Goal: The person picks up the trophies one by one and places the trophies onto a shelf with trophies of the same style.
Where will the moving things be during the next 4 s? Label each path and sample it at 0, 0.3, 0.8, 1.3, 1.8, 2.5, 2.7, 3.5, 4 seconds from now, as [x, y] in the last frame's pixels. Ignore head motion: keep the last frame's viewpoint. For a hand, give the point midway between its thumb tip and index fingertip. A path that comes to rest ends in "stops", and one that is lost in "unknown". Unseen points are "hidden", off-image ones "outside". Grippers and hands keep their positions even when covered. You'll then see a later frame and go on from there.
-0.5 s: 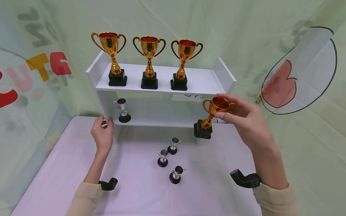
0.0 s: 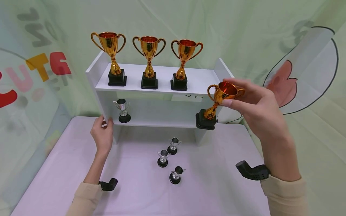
gold trophy: [216, 105] [219, 95] [219, 76] [214, 68] [213, 66] stops
right hand: [233, 91] [239, 79] [237, 60] [231, 51] [228, 48] [227, 50] [231, 52] [259, 65] [244, 99]

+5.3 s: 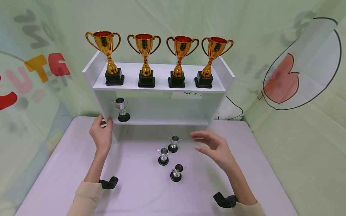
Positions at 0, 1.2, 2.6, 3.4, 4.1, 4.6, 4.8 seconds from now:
small silver trophy: [177, 173] [177, 173] [177, 173] [176, 170] [170, 160] [163, 148] [160, 144]
right hand: [203, 142] [186, 166] [185, 169] [184, 165] [177, 155] [170, 144] [168, 138]

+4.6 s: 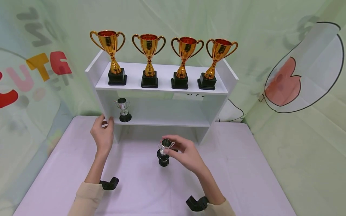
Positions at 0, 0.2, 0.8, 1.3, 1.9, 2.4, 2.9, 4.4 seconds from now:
small silver trophy: [164, 149] [162, 145] [155, 129] [148, 119] [143, 116] [142, 114] [142, 113] [143, 112]
right hand: [172, 145] [170, 139] [162, 123] [154, 112] [149, 109] [147, 107] [148, 105] [165, 114]

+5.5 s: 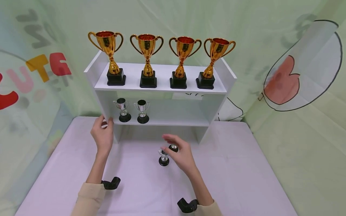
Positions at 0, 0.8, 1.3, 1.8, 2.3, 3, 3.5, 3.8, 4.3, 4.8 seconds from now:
small silver trophy: [164, 158] [164, 157] [164, 157] [163, 158] [165, 157] [167, 143] [167, 132] [168, 122] [165, 117] [163, 112]
right hand: [170, 143] [172, 152] [172, 153] [172, 154] [172, 152] [175, 138] [177, 127] [176, 117] [173, 109] [171, 104]

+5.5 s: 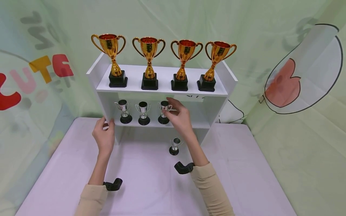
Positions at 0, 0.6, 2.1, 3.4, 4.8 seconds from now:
right hand: [173, 105] [178, 109] [190, 142] [184, 143] [190, 146]

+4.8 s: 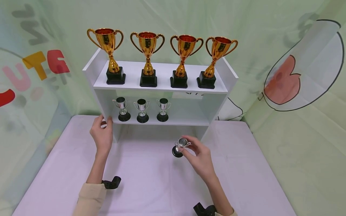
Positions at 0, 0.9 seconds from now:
small silver trophy: [180, 148] [186, 123]
right hand: [189, 144] [196, 117]

